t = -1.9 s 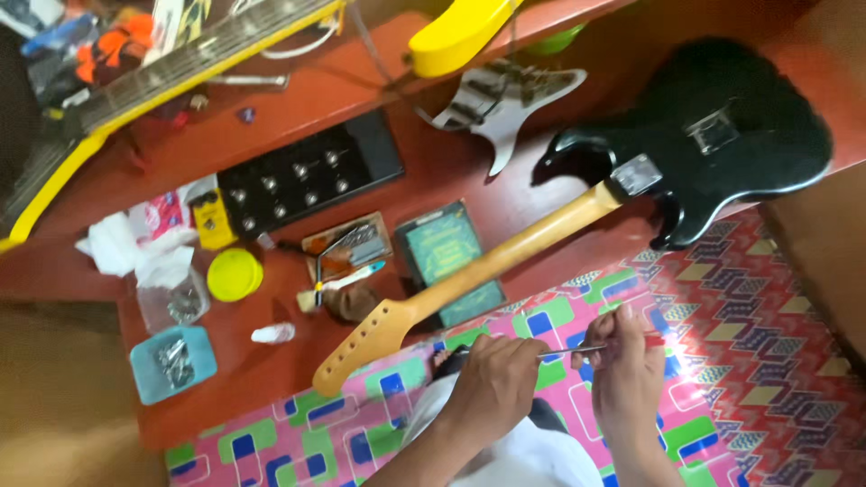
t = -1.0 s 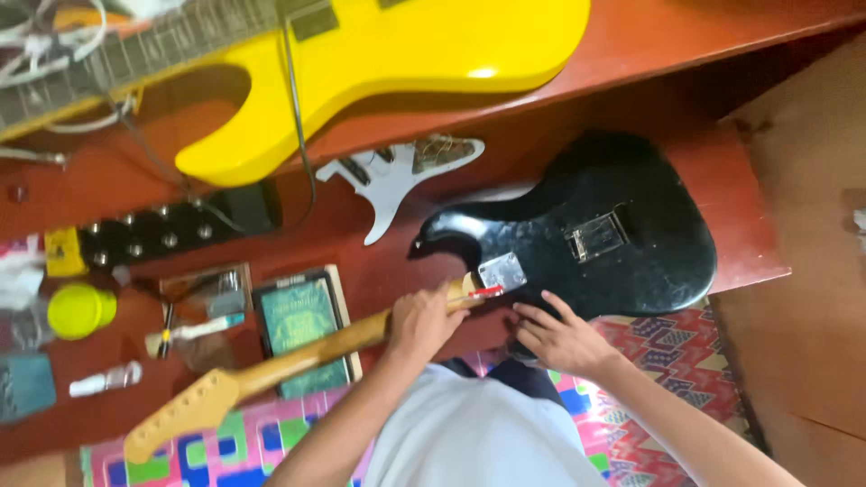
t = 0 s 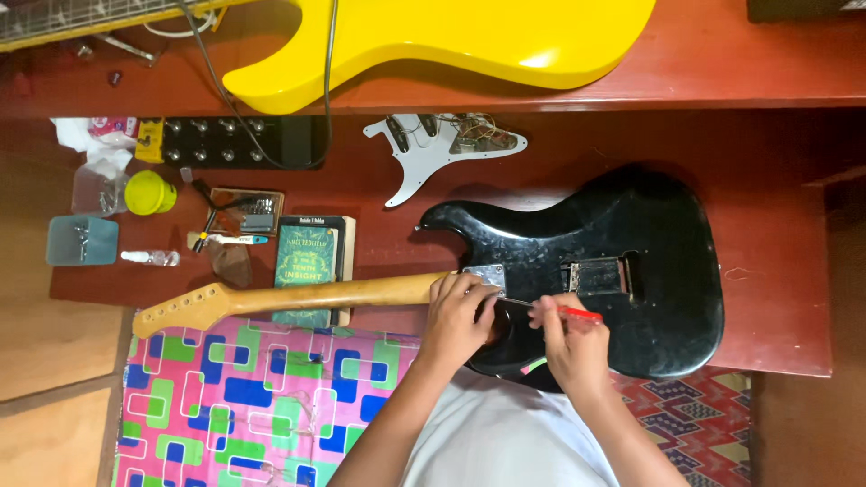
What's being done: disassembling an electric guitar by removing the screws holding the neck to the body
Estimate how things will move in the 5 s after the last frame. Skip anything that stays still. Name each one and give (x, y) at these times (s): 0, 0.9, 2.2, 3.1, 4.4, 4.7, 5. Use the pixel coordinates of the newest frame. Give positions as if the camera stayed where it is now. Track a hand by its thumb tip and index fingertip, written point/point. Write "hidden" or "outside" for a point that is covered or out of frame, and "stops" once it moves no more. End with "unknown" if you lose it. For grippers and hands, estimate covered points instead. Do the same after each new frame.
red-handled screwdriver: (558, 311) hidden (520, 293) (509, 286) (514, 282) (524, 288) (533, 286)
left hand: (492, 298)/(496, 290) (528, 308)/(547, 295) (536, 298)/(514, 290) (515, 299)/(525, 278) (522, 296)/(512, 281) (535, 296)/(538, 280) (554, 302)/(546, 274)
right hand: (547, 303)/(539, 308) (509, 302)/(510, 303) (508, 300)/(504, 286) (512, 292)/(515, 273) (510, 301)/(513, 272) (521, 300)/(519, 262) (535, 295)/(522, 280)

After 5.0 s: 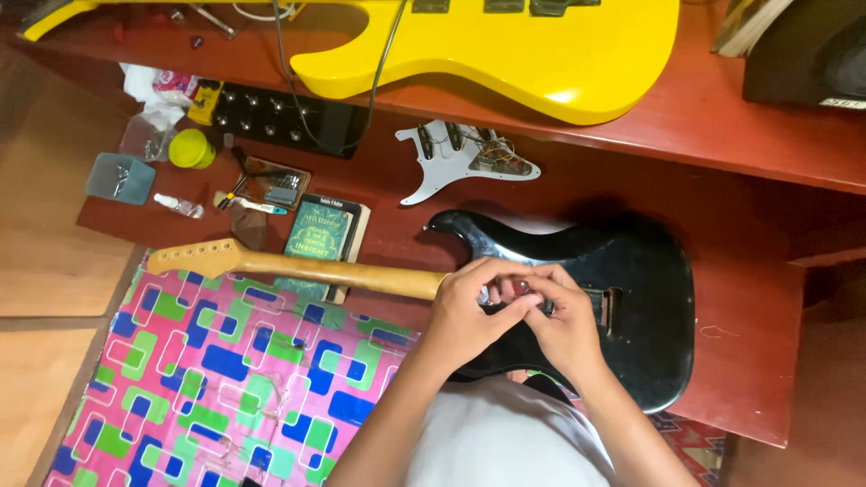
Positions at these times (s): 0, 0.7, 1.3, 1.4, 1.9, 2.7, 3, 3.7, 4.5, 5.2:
red-handled screwdriver: (518, 288) (500, 289) (511, 280) (506, 285) (498, 284) (508, 290) (511, 284) (513, 283) (498, 281) (515, 268)
left hand: (533, 302)/(531, 275) (521, 297)/(504, 279) (515, 286)/(516, 276) (519, 292)/(503, 280) (516, 290)/(498, 262) (525, 293)/(510, 279) (522, 289)/(514, 279) (534, 289)/(511, 275) (521, 286)/(510, 262) (483, 276)/(505, 263)
right hand: (519, 300)/(511, 283) (499, 297)/(499, 279) (509, 290)/(511, 271) (501, 303)/(506, 272) (492, 296)/(493, 277) (500, 314)/(502, 287) (511, 297)/(516, 266) (506, 297)/(515, 279) (488, 301)/(500, 277) (510, 281)/(522, 248)

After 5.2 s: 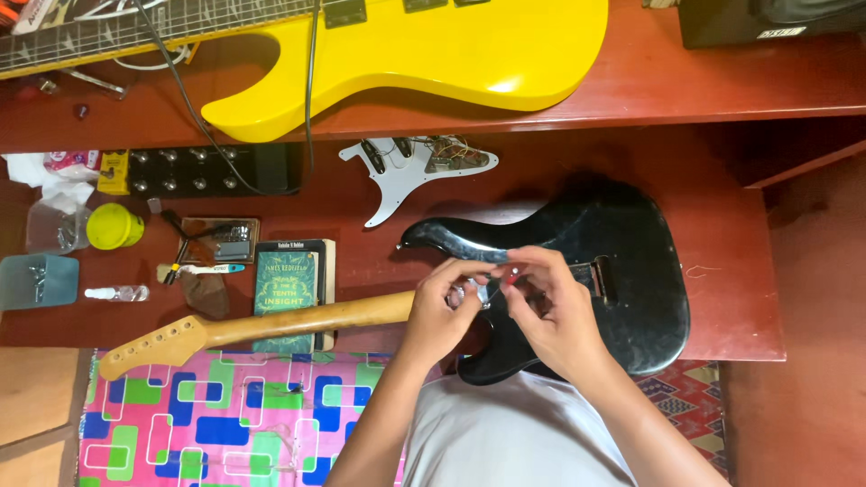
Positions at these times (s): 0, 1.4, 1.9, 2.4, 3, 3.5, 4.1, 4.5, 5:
red-handled screwdriver: (509, 275) (511, 277) (501, 277) (511, 278) (539, 277) (442, 276) (457, 305) stops
long neck screw: hidden (485, 301) (483, 305) (488, 304) (466, 302) (293, 283) (291, 288) stops
left hand: (476, 289)/(495, 270) (492, 305)/(492, 301) (497, 300)/(483, 306) (495, 304)/(493, 299) (472, 304)/(470, 298) (299, 287)/(291, 284) (296, 286)/(289, 274) stops
right hand: (507, 289)/(510, 253) (495, 281)/(500, 268) (499, 286)/(500, 241) (511, 287)/(501, 263) (550, 257)/(527, 274) (445, 261)/(427, 273) (461, 297)/(464, 301) (470, 292)/(465, 299) (462, 290)/(459, 297)

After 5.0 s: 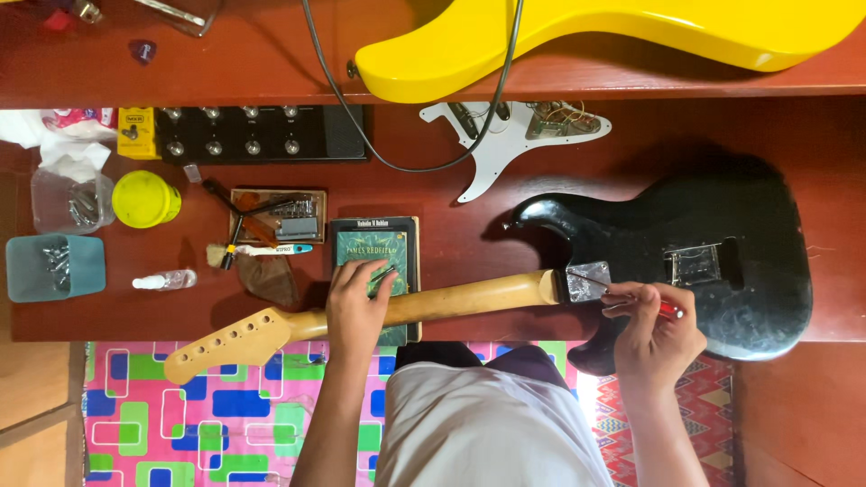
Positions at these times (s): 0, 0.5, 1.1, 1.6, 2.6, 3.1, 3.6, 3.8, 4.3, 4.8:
red-handled screwdriver: (639, 298) (640, 295) (638, 273) (635, 273) (645, 260) (648, 252) stops
left hand: (394, 273)/(385, 263) (396, 276)/(383, 262) (354, 296)/(331, 253) (463, 263)/(482, 237) (674, 265)/(656, 256) (698, 260)/(673, 246) (689, 259)/(697, 237) (688, 250)/(654, 245) (710, 267)/(694, 231) (681, 264)/(682, 241)
right hand: (655, 286)/(637, 291) (656, 279)/(636, 287) (633, 276)/(642, 267) (621, 272)/(639, 263) (616, 275)/(620, 254) (629, 258)/(624, 242) (637, 265)/(642, 218) (621, 271)/(627, 245) (626, 261)/(631, 242) (636, 269)/(641, 235)

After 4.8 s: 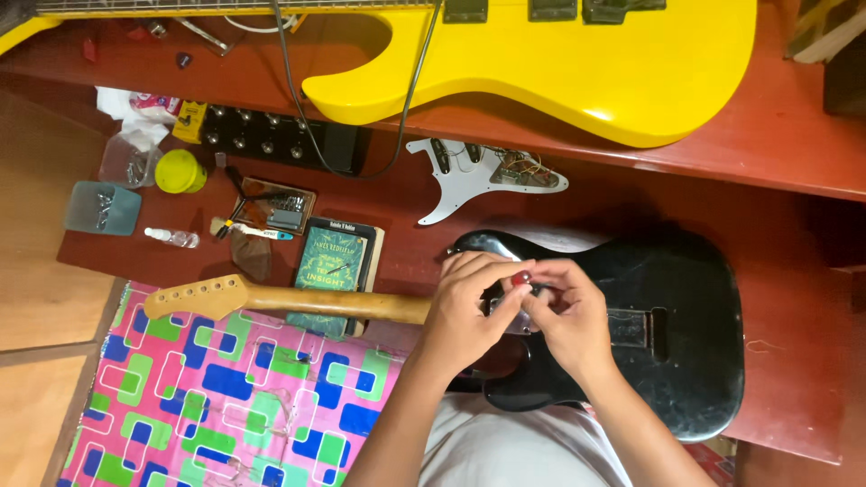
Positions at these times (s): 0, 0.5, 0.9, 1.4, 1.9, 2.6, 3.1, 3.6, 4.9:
left hand: (526, 291)/(529, 270) (534, 290)/(518, 280) (541, 282)/(520, 270) (548, 294)/(544, 263) (534, 287)/(541, 267) (544, 297)/(545, 274) (538, 291)/(519, 279) (536, 290)/(523, 257) (524, 293)/(524, 275)
right hand: (520, 298)/(528, 269) (507, 301)/(508, 280) (504, 300)/(510, 278) (508, 289)/(508, 280) (526, 292)/(539, 265) (526, 294)/(537, 254) (506, 302)/(512, 276) (507, 290)/(514, 270) (511, 291)/(518, 262)

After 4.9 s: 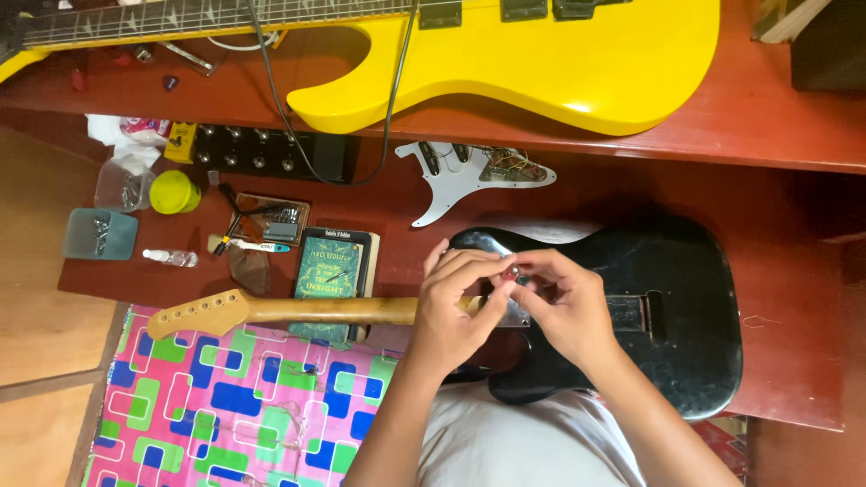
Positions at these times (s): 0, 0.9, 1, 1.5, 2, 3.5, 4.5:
red-handled screwdriver: (511, 275) (536, 273) (538, 266) (532, 259) (534, 259) (526, 345) (502, 310)
long neck screw: hidden (502, 296) (502, 295) (498, 291) (491, 290) (333, 268) (332, 290)
left hand: (514, 286)/(512, 270) (498, 300)/(501, 292) (497, 301)/(502, 296) (501, 295)/(495, 290) (500, 287)/(494, 286) (335, 272)/(336, 257) (482, 315)/(496, 303)
right hand: (502, 286)/(506, 258) (525, 271)/(533, 247) (539, 266)/(556, 229) (529, 254)/(538, 236) (540, 257)/(550, 232) (541, 351)/(550, 347) (501, 325)/(527, 284)

